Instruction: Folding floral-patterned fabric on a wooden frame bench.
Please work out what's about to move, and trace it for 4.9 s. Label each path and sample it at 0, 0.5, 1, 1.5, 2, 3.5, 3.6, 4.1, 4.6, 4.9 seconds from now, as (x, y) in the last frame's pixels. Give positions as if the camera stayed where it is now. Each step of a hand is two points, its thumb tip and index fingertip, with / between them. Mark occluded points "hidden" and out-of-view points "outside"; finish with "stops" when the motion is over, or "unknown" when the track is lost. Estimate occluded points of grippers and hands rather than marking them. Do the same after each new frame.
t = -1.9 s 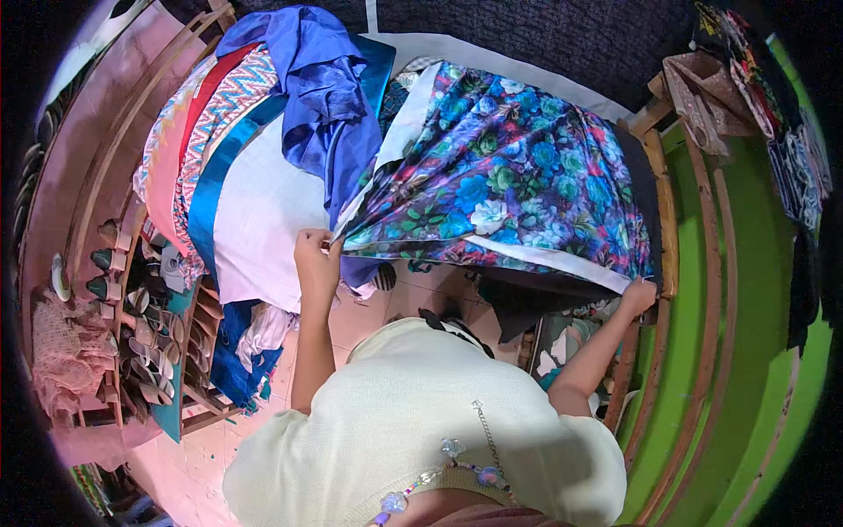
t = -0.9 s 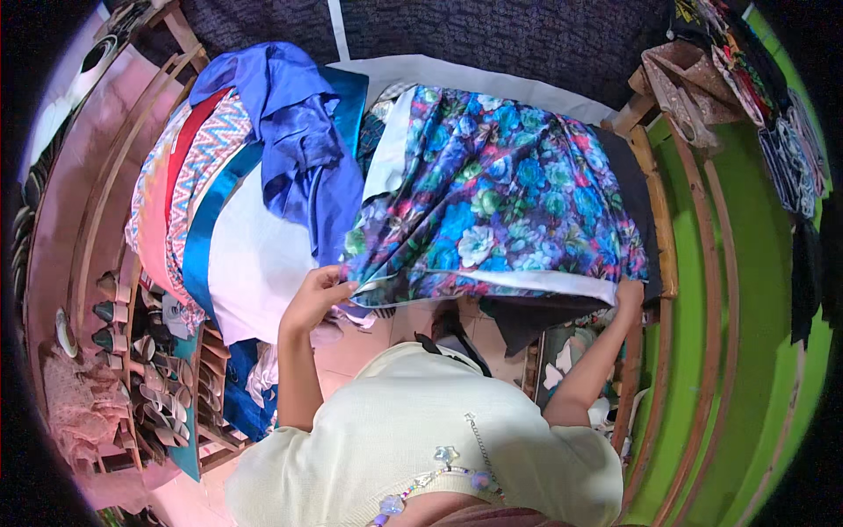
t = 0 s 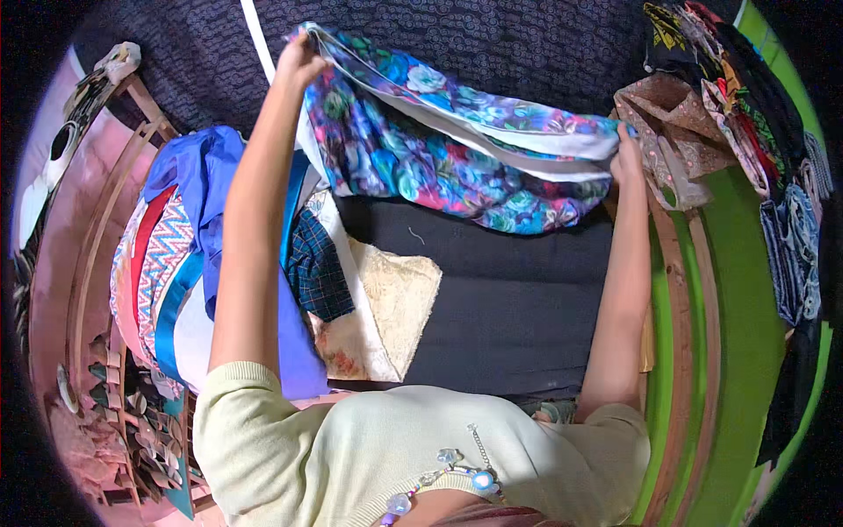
blue floral fabric: (454, 148) (426, 118) (409, 240) (412, 242) (418, 228) (413, 197) (416, 229) (372, 231) (336, 219) (334, 224)
left hand: (297, 29)/(313, 27) (231, 67)/(244, 58) (246, 244)/(252, 234) (248, 235)/(255, 223) (254, 184)/(260, 177) (228, 169)/(236, 161) (240, 215)/(246, 204) (272, 275)/(273, 269) (284, 299)/(288, 291) (281, 298)/(286, 287)
right hand: (620, 121)/(614, 121) (643, 168)/(634, 167) (576, 308)/(588, 319) (575, 289)/(595, 294) (601, 254)/(595, 258) (628, 213)/(622, 214) (614, 260)/(612, 264) (526, 107)/(534, 110) (269, 274)/(263, 250) (278, 291)/(269, 268)

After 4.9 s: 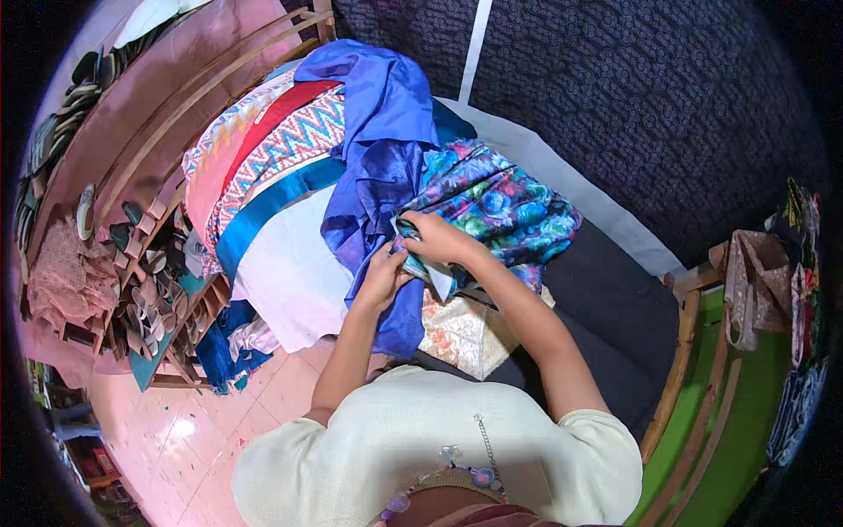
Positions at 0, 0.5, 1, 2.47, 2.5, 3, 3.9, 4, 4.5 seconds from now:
blue floral fabric: (494, 213) (489, 221) (486, 226) (612, 158) (592, 145) (634, 173) (521, 303) (520, 311) (519, 327)
left hand: (406, 250)/(413, 242) (391, 235)/(409, 240) (411, 232)/(416, 233) (585, 58)/(596, 63) (579, 53)/(590, 58) (555, 76)/(560, 77) (418, 311)/(418, 311) (415, 325)/(414, 325) (419, 349)/(419, 344)
right hand: (407, 243)/(406, 216) (416, 252)/(402, 231) (532, 263)/(547, 278) (693, 160)/(685, 166) (693, 154)/(684, 159) (731, 244)/(719, 239) (565, 393)/(563, 397) (564, 401)/(563, 405) (561, 405)/(555, 407)

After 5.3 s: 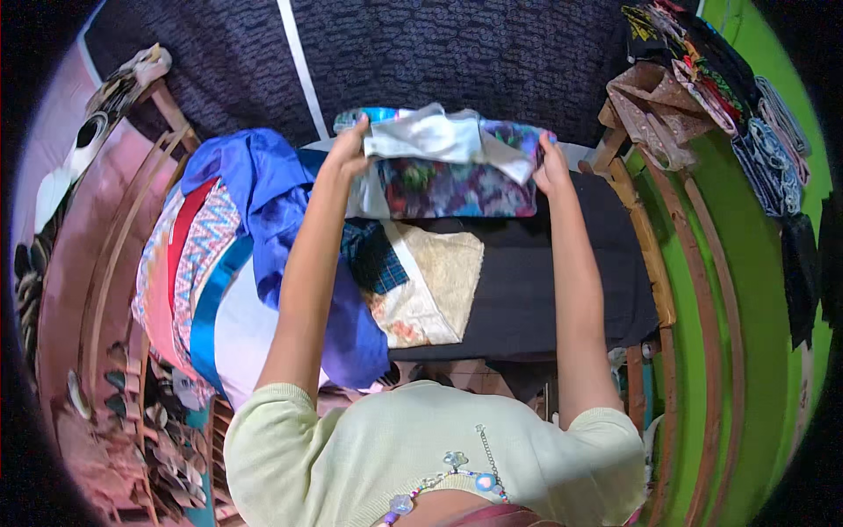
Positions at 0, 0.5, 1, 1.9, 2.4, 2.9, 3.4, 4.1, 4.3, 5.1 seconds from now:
blue floral fabric: (450, 165) (435, 123) (442, 222) (393, 197) (426, 237) (425, 237) (422, 237) (421, 229) (425, 234) (440, 221)
left hand: (359, 114)/(377, 119) (348, 105)/(356, 107) (392, 263)/(402, 267) (363, 258)/(371, 256) (367, 289)/(370, 293) (369, 295)/(368, 309) (370, 301)/(370, 315) (372, 291)/(373, 286) (374, 285)/(374, 275) (402, 280)/(396, 257)
right hand: (543, 129)/(533, 128) (556, 116)/(545, 116) (552, 225)/(542, 220) (438, 153)/(435, 156) (528, 274)/(522, 278) (515, 248)/(529, 250) (485, 173)/(494, 172) (438, 173)/(438, 167) (367, 187)/(385, 178) (378, 166)/(383, 162)

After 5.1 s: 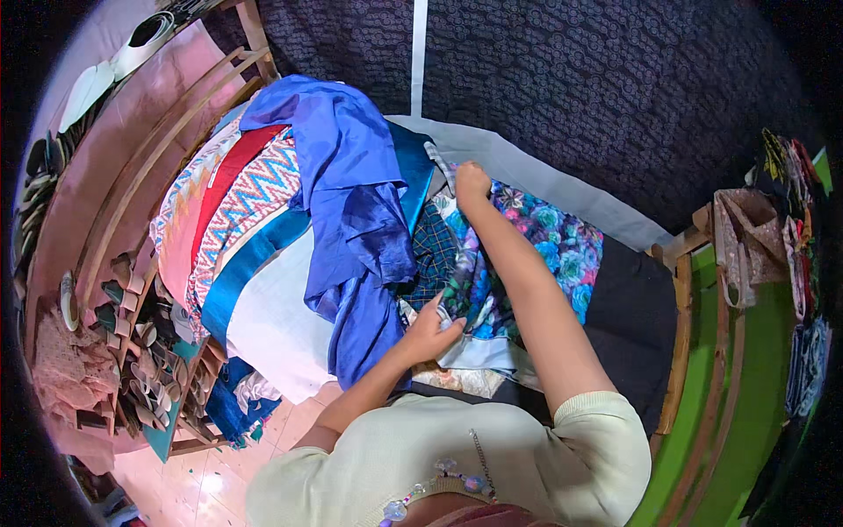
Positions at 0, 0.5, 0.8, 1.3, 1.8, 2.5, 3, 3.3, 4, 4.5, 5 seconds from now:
blue floral fabric: (516, 263) (515, 276) (527, 280) (538, 285) (547, 277) (545, 285) (551, 286) (550, 288) (547, 298) (552, 305) (600, 231)
left hand: (462, 322)/(464, 294) (474, 322)/(477, 289) (500, 320)/(487, 318) (528, 357)/(525, 343) (522, 361)/(517, 348) (539, 370)/(542, 355) (557, 376)/(561, 364) (560, 379)/(563, 370) (521, 301)/(499, 289) (530, 315)/(526, 311) (602, 190)/(606, 202)
right hand: (467, 170)/(474, 167) (480, 168)/(486, 167) (554, 168)/(557, 180) (582, 225)/(600, 227) (516, 193)/(522, 191) (581, 221)/(586, 225) (595, 222)/(595, 225) (586, 241)/(606, 244) (557, 298)/(558, 299) (566, 317)/(557, 316) (631, 217)/(622, 212)

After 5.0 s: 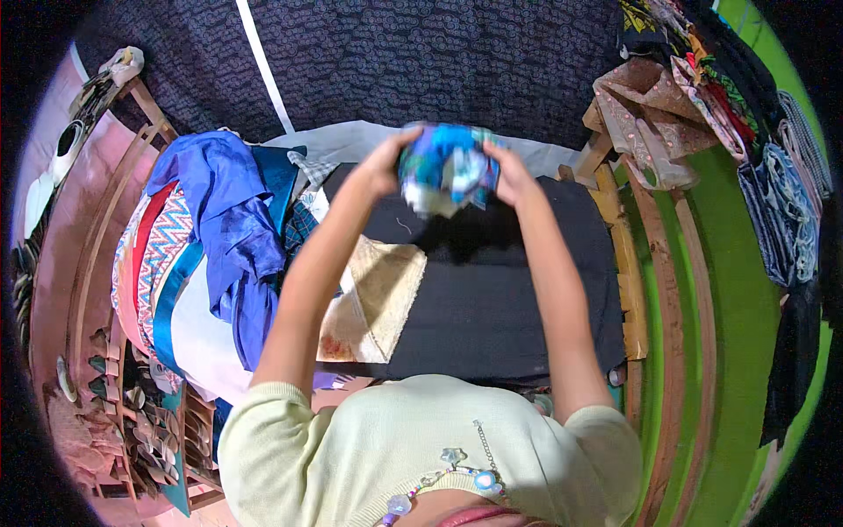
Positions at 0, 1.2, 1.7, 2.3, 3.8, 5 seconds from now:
blue floral fabric: (448, 169) (447, 82) (436, 262) (429, 290) (418, 283) (427, 266)
left hand: (423, 128)/(440, 139) (413, 2)/(433, 10) (388, 265)/(400, 258) (404, 350)/(394, 331) (456, 322)/(443, 308) (425, 331)/(413, 316)
right hand: (483, 143)/(471, 141) (482, 23)/(470, 28) (475, 253)/(468, 249) (451, 334)/(455, 327) (473, 261)/(486, 265) (414, 150)/(427, 134)

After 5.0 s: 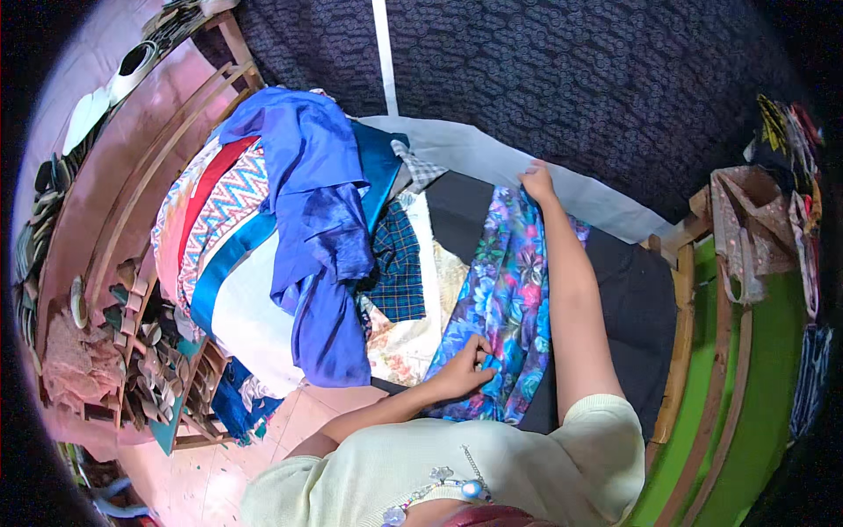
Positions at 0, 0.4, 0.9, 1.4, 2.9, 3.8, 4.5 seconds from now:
blue floral fabric: (507, 303) (507, 305) (502, 317) (502, 325) (485, 368) (462, 394) (497, 344)
left hand: (493, 372)/(486, 354) (488, 390)/(487, 357) (461, 403)/(470, 394) (501, 416)/(508, 395) (428, 421)/(426, 407) (405, 449)/(415, 443) (425, 381)/(454, 369)
right hand: (517, 175)/(533, 162) (519, 179)/(525, 177) (501, 299)/(513, 268) (469, 393)/(482, 363) (483, 432)/(506, 424) (488, 423)/(524, 419) (521, 374)/(518, 364)

